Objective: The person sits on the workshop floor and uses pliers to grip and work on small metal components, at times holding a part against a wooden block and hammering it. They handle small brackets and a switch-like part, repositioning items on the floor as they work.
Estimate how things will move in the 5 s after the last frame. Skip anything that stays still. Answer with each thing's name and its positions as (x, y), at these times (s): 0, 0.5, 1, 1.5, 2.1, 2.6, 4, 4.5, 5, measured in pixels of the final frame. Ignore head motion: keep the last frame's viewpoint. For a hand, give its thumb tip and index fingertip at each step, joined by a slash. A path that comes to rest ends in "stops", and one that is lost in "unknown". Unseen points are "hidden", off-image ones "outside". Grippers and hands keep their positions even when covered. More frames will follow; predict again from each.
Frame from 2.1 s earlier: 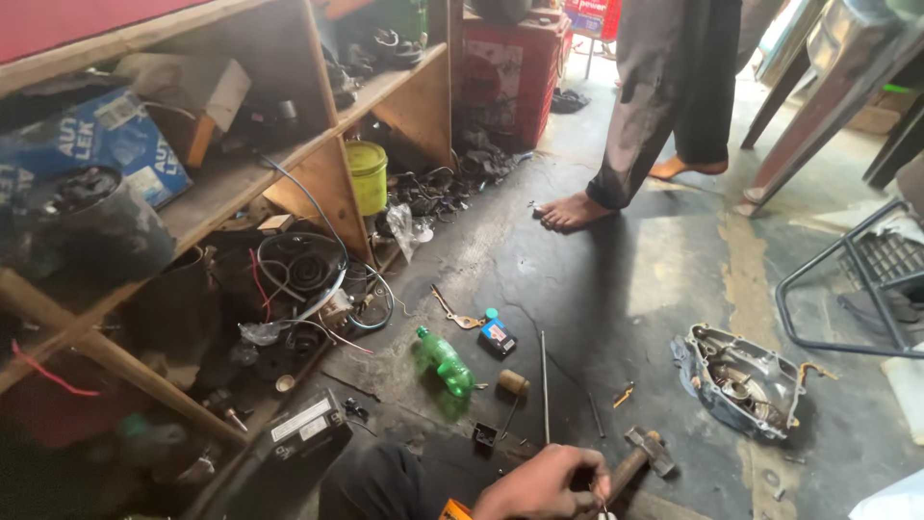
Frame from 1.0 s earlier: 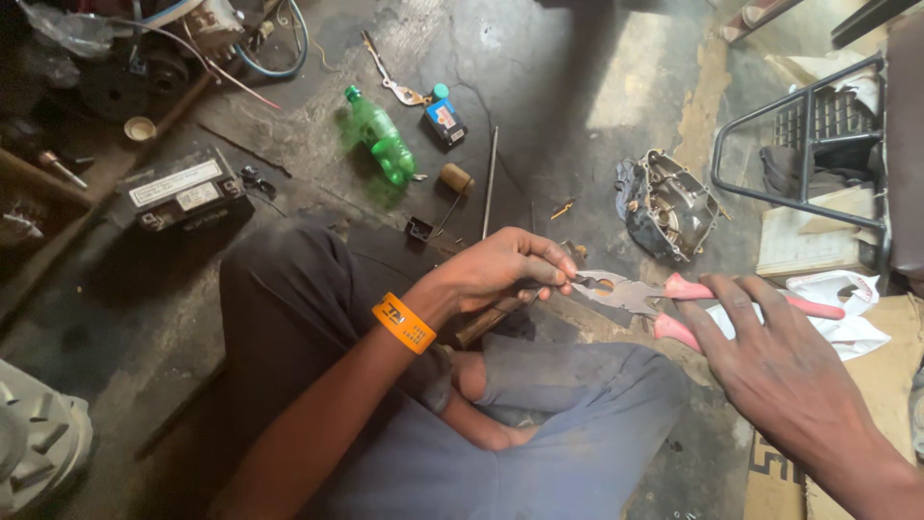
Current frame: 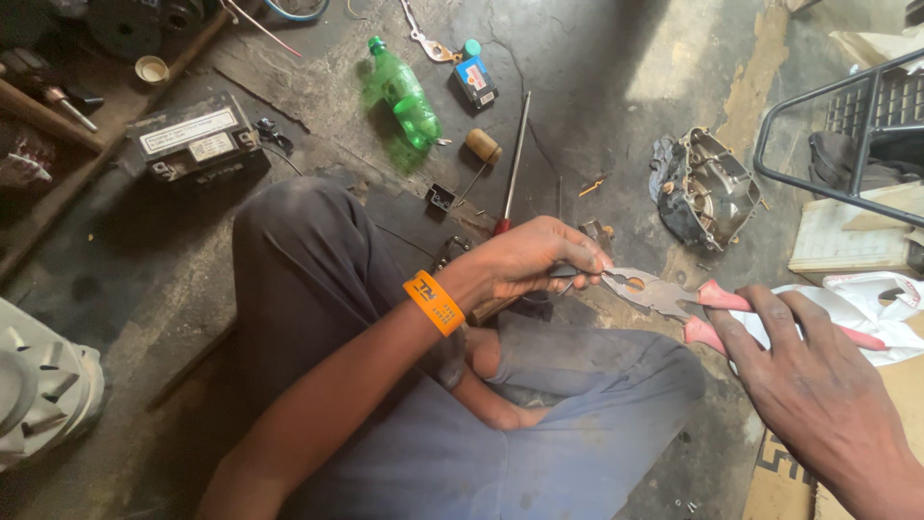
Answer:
pink-handled pliers: (690, 306) (706, 327) (666, 304) (637, 287) (579, 258) (572, 246) (588, 256) stops
thin black wire with small switch-like connector: (585, 272) (595, 282) hidden hidden (563, 214) (556, 208) (585, 219) (579, 219) (577, 220)
left hand: (596, 265)/(607, 268) (609, 279)/(606, 301) (615, 276)/(603, 273) (591, 222)/(584, 209) (562, 216)/(561, 209) (549, 208)/(552, 205) (586, 216)/(585, 208) (577, 223)/(579, 213) (579, 225)/(577, 219)
right hand: (765, 363)/(728, 302) (769, 384)/(756, 330) (692, 321)/(699, 286) (639, 300)/(620, 269) (577, 291)/(566, 267) (567, 274)/(557, 266) (592, 275)/(573, 286) (579, 279)/(562, 276) (576, 278)/(569, 268)

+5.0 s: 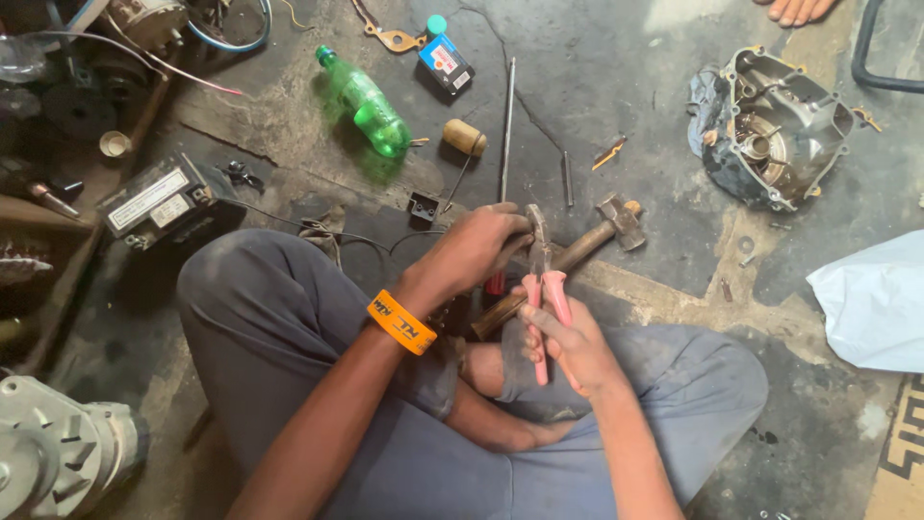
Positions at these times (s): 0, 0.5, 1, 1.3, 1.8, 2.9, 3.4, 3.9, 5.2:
pink-handled pliers: (543, 277) (542, 281) (545, 267) (562, 293) (561, 285) (548, 283) (548, 286) (570, 284) (550, 289)
thin black wire with small switch-like connector: (525, 237) (523, 238) (531, 239) (536, 239) (544, 240) (532, 238) (532, 240) hidden (535, 246)
left hand: (526, 243)/(527, 235) (524, 246)/(523, 236) (524, 229)/(524, 227) (533, 250)/(531, 249) (542, 240)/(544, 226) (520, 247)/(525, 241) (514, 254)/(528, 242) (534, 247)/(543, 236) (533, 247)/(533, 238)
right hand: (527, 310)/(524, 295) (524, 313)/(527, 312) (535, 248)/(521, 260) (552, 321)/(540, 316) (554, 317)/(540, 284) (538, 316)/(528, 297) (535, 323)/(531, 308) (570, 316)/(551, 281) (540, 321)/(530, 299)

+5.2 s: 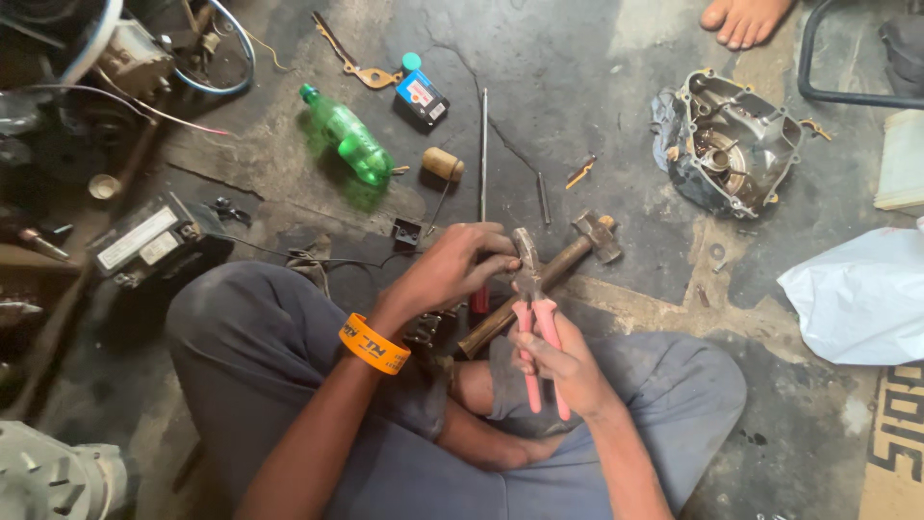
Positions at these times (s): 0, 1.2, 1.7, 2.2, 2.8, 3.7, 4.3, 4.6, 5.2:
pink-handled pliers: (534, 305) hidden (538, 312) (591, 294) (598, 298) (597, 343) (576, 335) stops
thin black wire with small switch-like connector: (515, 264) hidden hidden (518, 242) (512, 262) (536, 253) (543, 267) (541, 273) (546, 281)
left hand: (514, 265)/(513, 257) (488, 223)/(488, 208) (505, 247)/(508, 226) (518, 237)/(517, 264) (521, 254)/(506, 277) (529, 270)/(542, 250) (527, 284)/(544, 266) (529, 286)/(533, 275) (540, 289)/(541, 277)

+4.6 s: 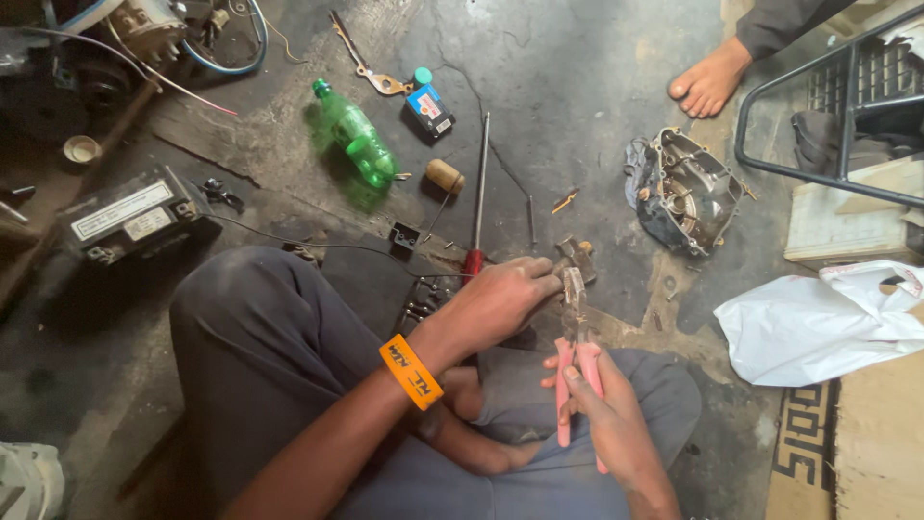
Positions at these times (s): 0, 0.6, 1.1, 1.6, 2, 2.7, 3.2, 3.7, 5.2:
pink-handled pliers: (577, 345) (578, 347) (596, 346) (580, 353) (583, 359) (580, 361) (573, 359) (582, 376) (548, 285)
thin black wire with small switch-like connector: (557, 289) (563, 297) (575, 297) (568, 302) (567, 309) (564, 310) (560, 308) (572, 313) (541, 275)
left hand: (546, 300)/(550, 291) (557, 304)/(557, 293) (568, 299)/(567, 300) (565, 307)/(564, 293) (560, 314)/(566, 303) (560, 316)/(556, 308) (555, 312)/(551, 304) (564, 312)/(565, 311) (540, 282)/(535, 272)
right hand: (570, 368)/(559, 344) (561, 370)/(562, 346) (582, 370)/(569, 353) (566, 373)/(562, 341) (566, 380)/(561, 357) (563, 378)/(564, 342) (554, 380)/(562, 335) (575, 390)/(553, 349) (546, 286)/(541, 283)

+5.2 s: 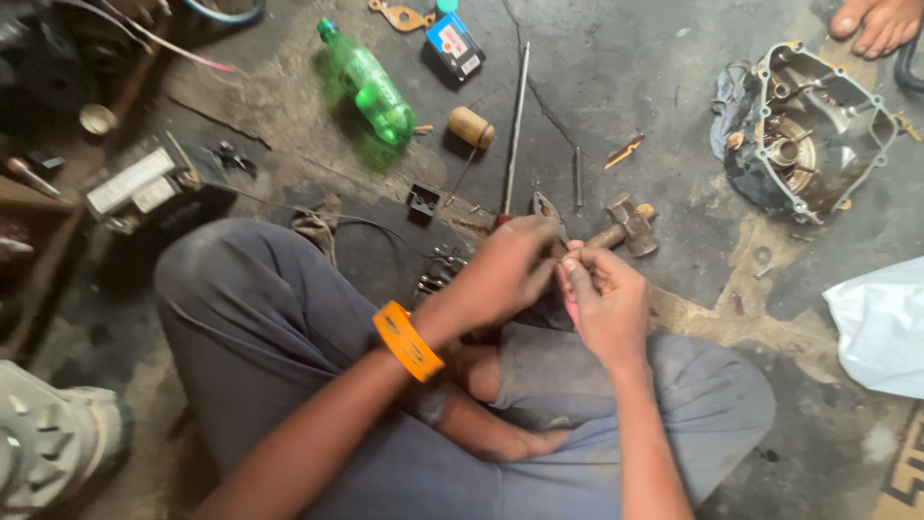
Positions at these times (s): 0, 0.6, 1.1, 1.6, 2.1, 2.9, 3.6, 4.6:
thin black wire with small switch-like connector: (562, 253) (554, 254) (555, 253) (553, 243) (548, 258) (550, 250) (530, 222) (548, 247)
left hand: (556, 263)/(551, 250) (547, 251)/(547, 240) (545, 250)/(544, 242) (529, 225)/(525, 217) (544, 249)/(544, 250) (554, 253)/(554, 240) (544, 230)/(538, 219) (537, 272)/(543, 228)
right hand: (570, 265)/(565, 260) (556, 266)/(564, 238) (564, 261)/(560, 252) (576, 257)/(577, 245) (546, 275)/(551, 261) (517, 301)/(516, 265) (524, 309)/(525, 300) (569, 259)/(559, 240)

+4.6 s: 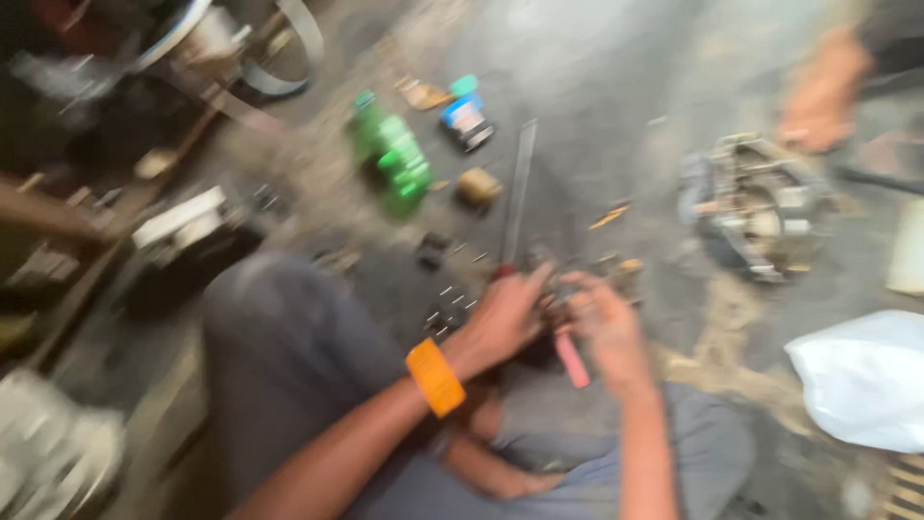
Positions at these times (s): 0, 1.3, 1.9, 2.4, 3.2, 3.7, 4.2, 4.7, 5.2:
pink-handled pliers: (560, 329) (560, 329) (560, 329) (560, 329) (560, 329) (560, 329) (560, 329) (564, 299) (589, 284)
thin black wire with small switch-like connector: (553, 289) hidden hidden (560, 308) (577, 310) (578, 320) (562, 295) (530, 265) (529, 261)
left hand: (543, 310)/(550, 272) (549, 303)/(553, 289) (546, 332)/(572, 317) (554, 323)/(558, 312) (565, 302)/(567, 332) (562, 321)/(564, 325) (561, 295)/(548, 295) (536, 264)/(531, 264) (538, 263)/(529, 262)
right hand: (572, 300)/(562, 284) (552, 306)/(546, 304) (581, 317)/(573, 335) (601, 320)/(581, 308) (587, 325)/(581, 309) (585, 335)/(588, 314) (561, 336)/(582, 306) (580, 330)/(568, 317) (603, 353)/(586, 305)

